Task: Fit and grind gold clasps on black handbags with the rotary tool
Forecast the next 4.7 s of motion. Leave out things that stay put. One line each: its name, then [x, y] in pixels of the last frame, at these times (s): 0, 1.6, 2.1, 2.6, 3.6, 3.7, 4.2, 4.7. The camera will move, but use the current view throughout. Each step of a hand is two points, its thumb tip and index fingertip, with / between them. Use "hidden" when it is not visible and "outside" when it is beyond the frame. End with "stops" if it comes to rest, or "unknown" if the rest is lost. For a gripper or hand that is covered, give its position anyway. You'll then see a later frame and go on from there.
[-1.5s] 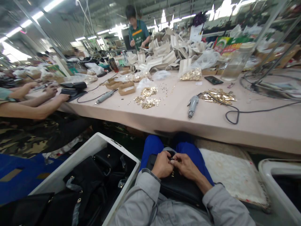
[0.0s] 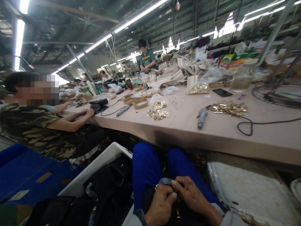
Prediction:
black handbag: [177, 212] hidden hidden [165, 168] [161, 189] [161, 189] [164, 191] [164, 192]
gold clasp plate: hidden [161, 113] [164, 114] [163, 114] [153, 163] [152, 164] [155, 167] [156, 169]
right hand: [172, 181]/[179, 194] [161, 125]/[164, 128] [167, 116]/[166, 114] [166, 115]/[166, 114] [159, 167]/[153, 167] [159, 169]/[153, 167] [160, 172]/[157, 169] [160, 175]/[157, 168]

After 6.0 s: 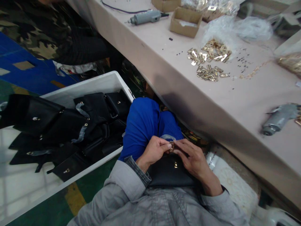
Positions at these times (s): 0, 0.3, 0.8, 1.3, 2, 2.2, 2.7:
left hand: [173, 147]/[174, 151] [173, 147]/[173, 153] [174, 153]/[176, 153] stops
right hand: [177, 151]/[173, 142] [177, 152]/[173, 143] [176, 152]/[173, 147] [176, 154]/[171, 147] stops

